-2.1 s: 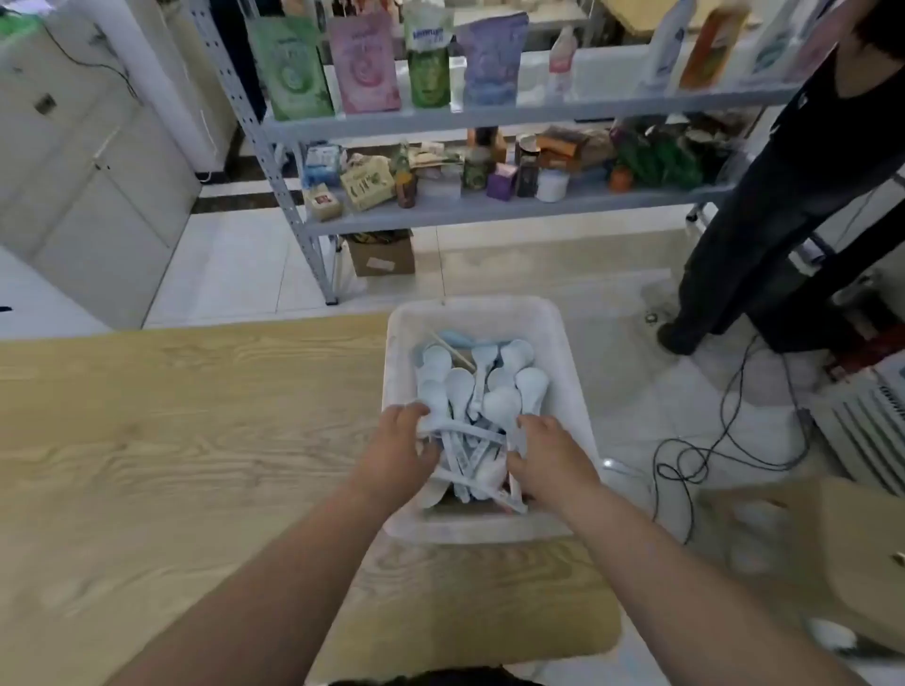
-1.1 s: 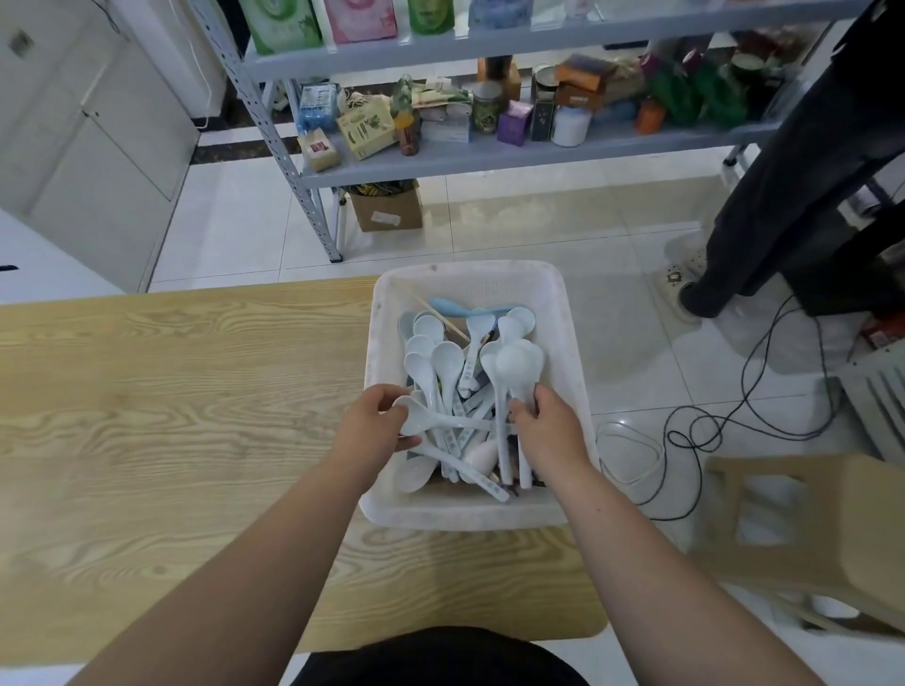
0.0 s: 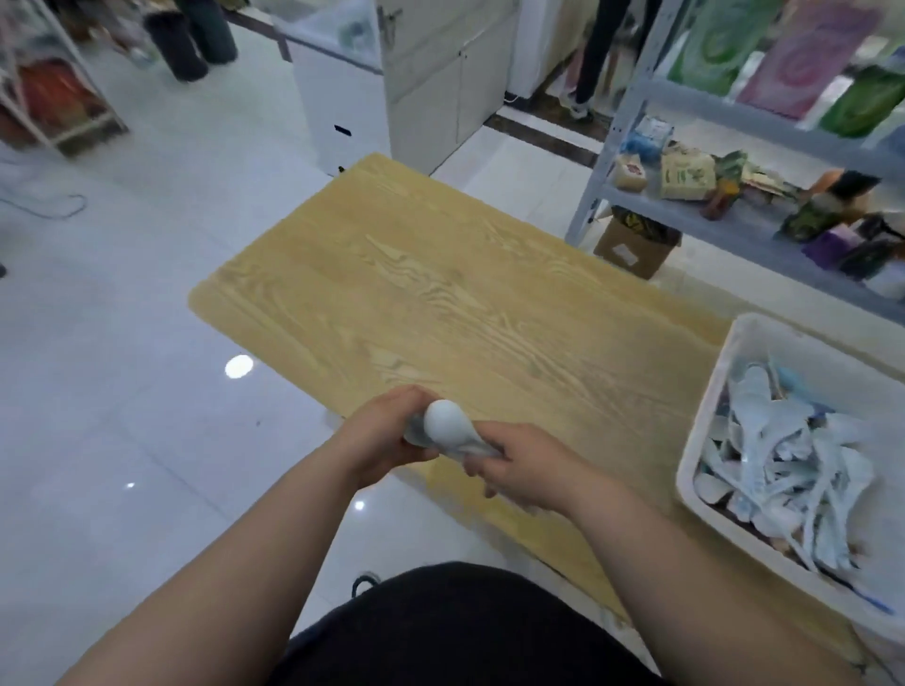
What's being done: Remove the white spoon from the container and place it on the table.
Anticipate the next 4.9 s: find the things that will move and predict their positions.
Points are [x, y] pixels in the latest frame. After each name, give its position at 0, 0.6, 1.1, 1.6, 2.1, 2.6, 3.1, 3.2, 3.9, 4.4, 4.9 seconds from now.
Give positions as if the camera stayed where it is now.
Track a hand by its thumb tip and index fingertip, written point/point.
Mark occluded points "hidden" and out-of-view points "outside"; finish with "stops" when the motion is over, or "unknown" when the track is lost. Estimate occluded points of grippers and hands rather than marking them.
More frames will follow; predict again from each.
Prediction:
bunch of white spoons: [455, 431] [346, 361] [311, 313] [307, 257] [309, 263] [324, 241] stops
left hand: [436, 412]/[450, 406] [345, 382]/[351, 376] [306, 324]/[309, 320] [295, 262]/[297, 261] [284, 277]/[305, 258] [306, 248]/[322, 229] [298, 334]/[325, 330] [306, 367]/[334, 364] [452, 534]/[471, 526] [606, 551]/[619, 548] [766, 490]/[767, 474]
right hand: [467, 456]/[455, 448] [349, 377]/[329, 368] [314, 317]/[301, 312] [318, 261]/[312, 265] [294, 282]/[325, 265] [312, 256]/[343, 240] [324, 371]/[342, 371] [330, 410]/[352, 407] [464, 598]/[477, 588] [642, 608]/[647, 592] [820, 518]/[811, 507]

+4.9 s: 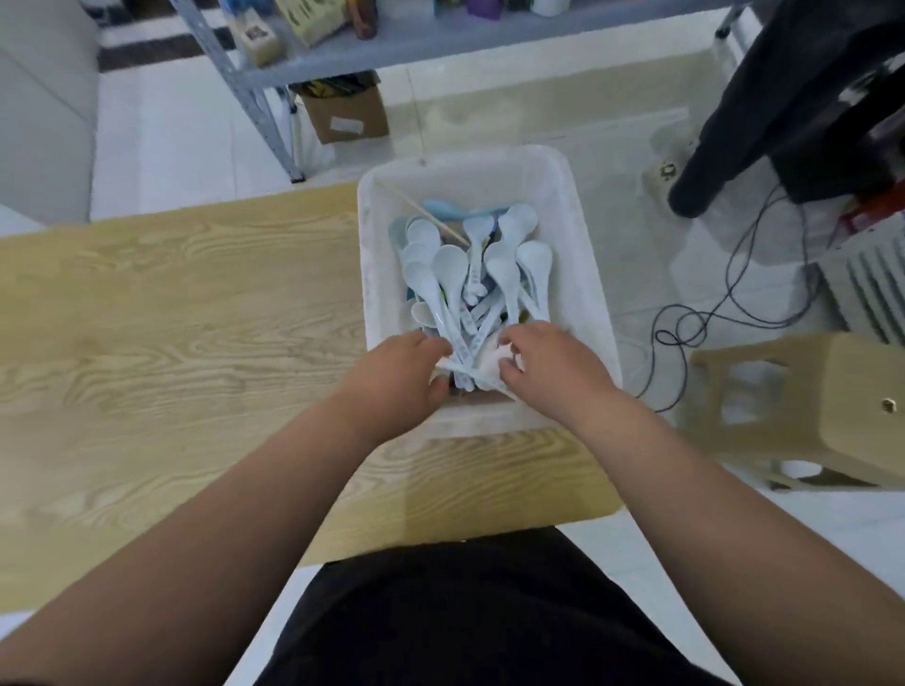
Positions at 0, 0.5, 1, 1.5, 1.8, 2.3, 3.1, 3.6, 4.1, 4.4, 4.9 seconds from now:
bunch of white spoons: [467, 297] [470, 289] [471, 287] [479, 308] [481, 337] [436, 384] outside outside outside outside outside
left hand: [442, 375]/[447, 349] [448, 331]/[429, 307] [463, 328]/[451, 321] [447, 332]/[445, 319] [448, 348]/[445, 337] [441, 415]/[435, 395] outside outside outside outside outside
right hand: [504, 357]/[504, 343] [503, 325]/[511, 294] [494, 309]/[516, 294] [510, 330]/[505, 328] [514, 366]/[507, 360] [444, 406]/[435, 372] outside outside outside outside outside

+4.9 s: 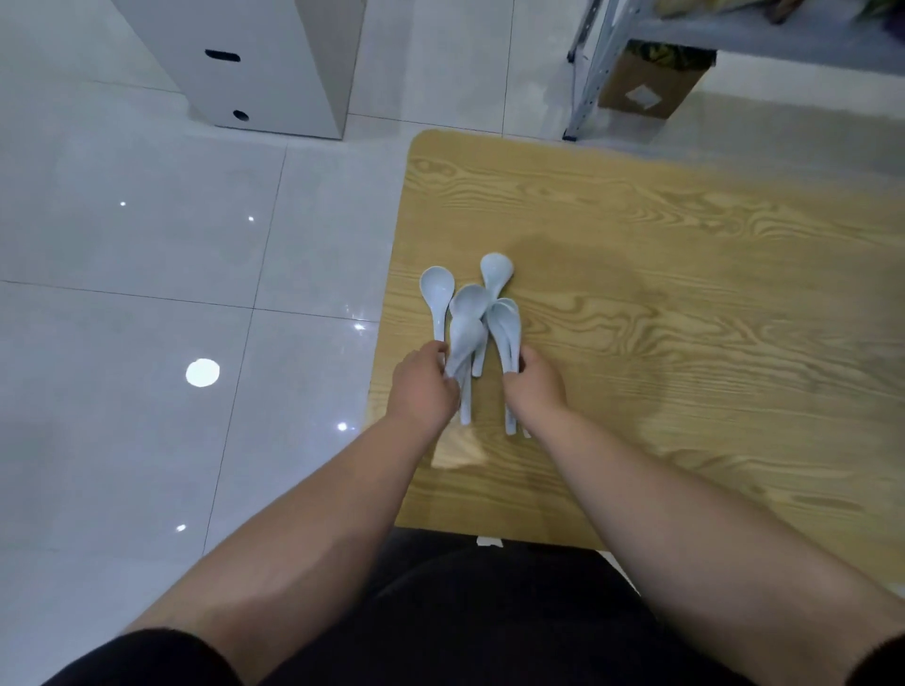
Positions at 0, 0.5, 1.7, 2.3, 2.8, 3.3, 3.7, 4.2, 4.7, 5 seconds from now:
left hand: [446, 378]/[447, 354] [444, 398]/[437, 352] outside outside outside outside outside outside outside outside
right hand: [518, 371]/[504, 356] [503, 395]/[516, 349] outside outside outside outside outside outside outside outside

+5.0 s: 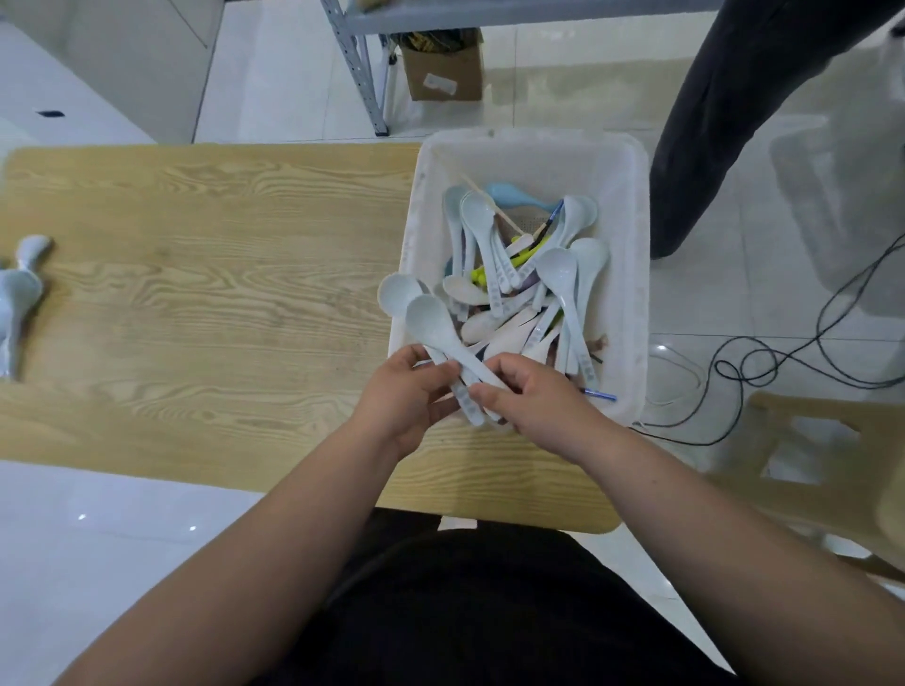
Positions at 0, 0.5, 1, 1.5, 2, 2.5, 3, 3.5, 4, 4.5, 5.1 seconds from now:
bunch of white spoons: [445, 344] [297, 417] [36, 569] outside outside [16, 338] [20, 329] [27, 338] stops
left hand: [456, 369]/[452, 358] [306, 471]/[300, 446] [48, 622]/[43, 591] outside outside outside outside outside outside [20, 583]/[65, 549] [184, 607]/[210, 583]
right hand: [471, 381]/[474, 389] [306, 460]/[286, 456] [39, 620]/[14, 619] outside outside [27, 356]/[31, 351] [15, 347]/[15, 345] [7, 363]/[49, 327] [1, 407]/[37, 368] [83, 606]/[121, 573] [222, 660]/[257, 625]

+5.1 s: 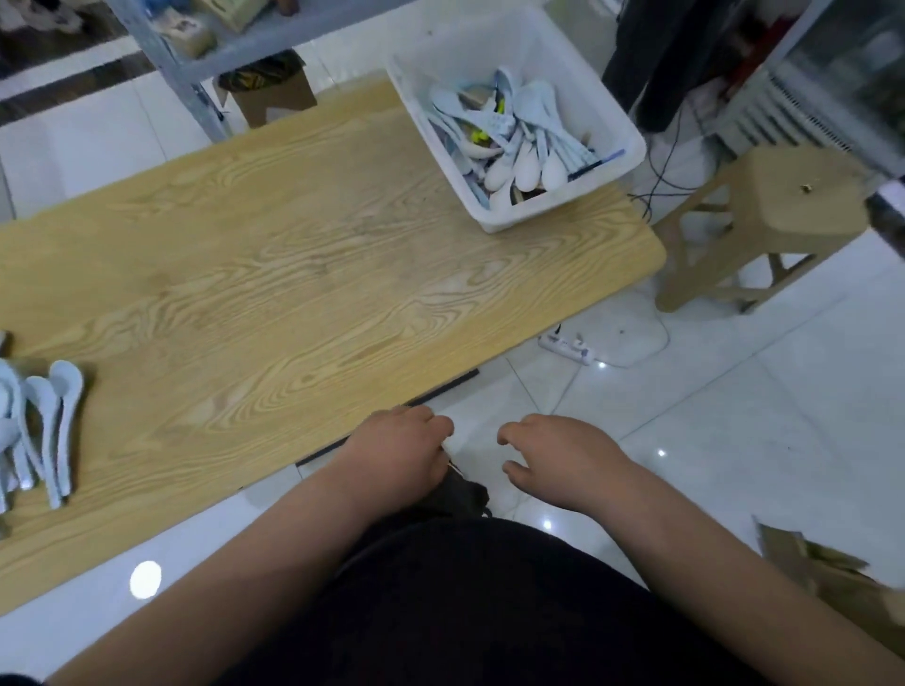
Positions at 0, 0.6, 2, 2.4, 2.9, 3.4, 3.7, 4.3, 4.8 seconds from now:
bunch of white spoons: hidden hidden [501, 117] [497, 121] [507, 118] [518, 132] [505, 163] [315, 385] [193, 449]
left hand: [443, 445]/[443, 431] [472, 285]/[473, 277] [489, 110]/[473, 117] [491, 118]/[479, 123] [516, 140]/[511, 141] [538, 154]/[532, 145] [528, 190]/[530, 173] [343, 407]/[344, 391] [217, 472]/[209, 452]
right hand: [504, 456]/[502, 435] [519, 286]/[512, 274] [563, 130]/[538, 115] [559, 132]/[537, 115] [547, 115]/[543, 107] [524, 116]/[519, 121] [507, 155]/[495, 161] [335, 386]/[317, 388] [204, 446]/[187, 455]

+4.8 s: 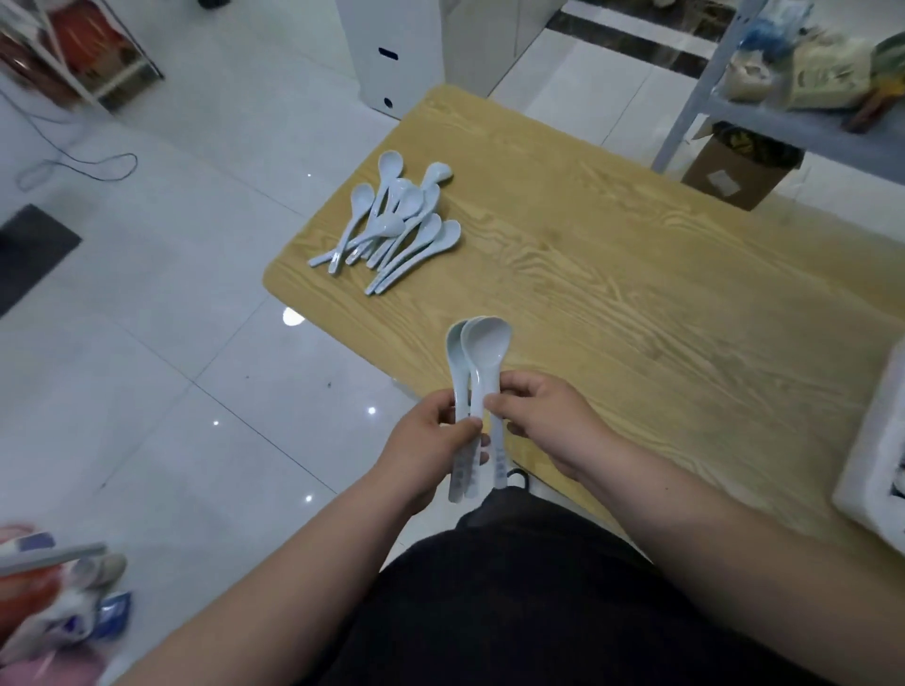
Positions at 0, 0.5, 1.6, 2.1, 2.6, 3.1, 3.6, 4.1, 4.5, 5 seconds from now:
bunch of white spoons: [478, 389] [418, 304] [398, 248] [401, 243] [397, 238] [397, 238] [397, 238] hidden hidden hidden
left hand: [473, 421]/[481, 401] [418, 326]/[425, 309] [370, 254]/[371, 246] [358, 283]/[383, 262] [372, 303]/[397, 293] [516, 468]/[539, 454] [640, 543]/[657, 528] [742, 509]/[748, 496] [872, 495]/[872, 476] outside
right hand: [485, 396]/[473, 390] [423, 313]/[417, 308] [404, 258]/[424, 257] [397, 265]/[412, 253] [417, 322]/[434, 313] [553, 517]/[567, 491] [671, 605]/[679, 575] [799, 558]/[798, 532] outside/[896, 501] outside

